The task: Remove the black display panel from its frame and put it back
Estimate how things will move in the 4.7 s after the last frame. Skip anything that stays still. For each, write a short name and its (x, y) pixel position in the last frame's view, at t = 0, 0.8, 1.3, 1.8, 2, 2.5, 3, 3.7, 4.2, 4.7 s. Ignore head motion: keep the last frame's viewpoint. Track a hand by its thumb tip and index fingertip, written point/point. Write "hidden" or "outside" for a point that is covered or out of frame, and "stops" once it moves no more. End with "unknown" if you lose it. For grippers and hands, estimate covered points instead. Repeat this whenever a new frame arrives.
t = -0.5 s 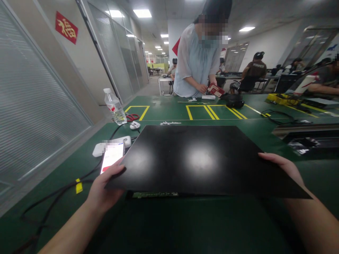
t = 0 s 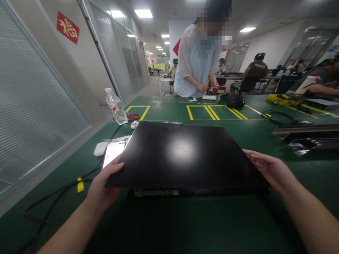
left hand: (128, 160)/(136, 149) (133, 162)/(135, 151) (133, 162)/(134, 153) (135, 162)/(137, 152) (136, 162)/(138, 152) (142, 165)/(142, 153) (143, 165)/(143, 153) (144, 165)/(144, 153) (147, 167)/(148, 157) (146, 166)/(146, 157)
right hand: (247, 157)/(241, 148) (245, 156)/(247, 149) (245, 155)/(247, 150) (244, 155)/(247, 150) (244, 155)/(246, 151) (246, 154)/(247, 151) (245, 154)/(247, 152) (245, 153)/(248, 152) (242, 155)/(246, 155) (240, 158)/(241, 158)

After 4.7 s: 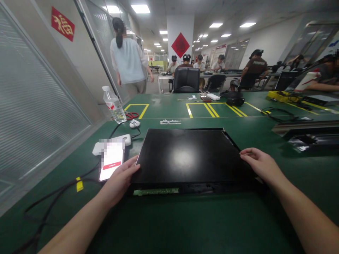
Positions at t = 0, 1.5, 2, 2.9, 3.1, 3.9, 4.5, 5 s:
left hand: (145, 164)/(145, 156) (148, 167)/(144, 155) (146, 167)/(140, 154) (149, 171)/(145, 156) (148, 170)/(144, 157) (146, 167)/(144, 158) (147, 167)/(144, 155) (143, 164)/(144, 154)

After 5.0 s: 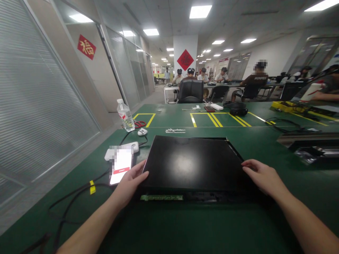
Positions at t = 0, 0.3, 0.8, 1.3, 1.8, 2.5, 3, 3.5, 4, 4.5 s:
left hand: (150, 169)/(150, 160) (152, 172)/(153, 161) (151, 173)/(153, 163) (151, 173)/(154, 164) (152, 173)/(153, 163) (153, 172)/(153, 162) (151, 173)/(151, 164) (155, 177)/(152, 167) stops

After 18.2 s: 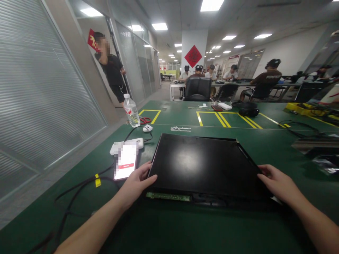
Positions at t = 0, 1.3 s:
left hand: (161, 175)/(160, 168) (159, 172)/(163, 158)

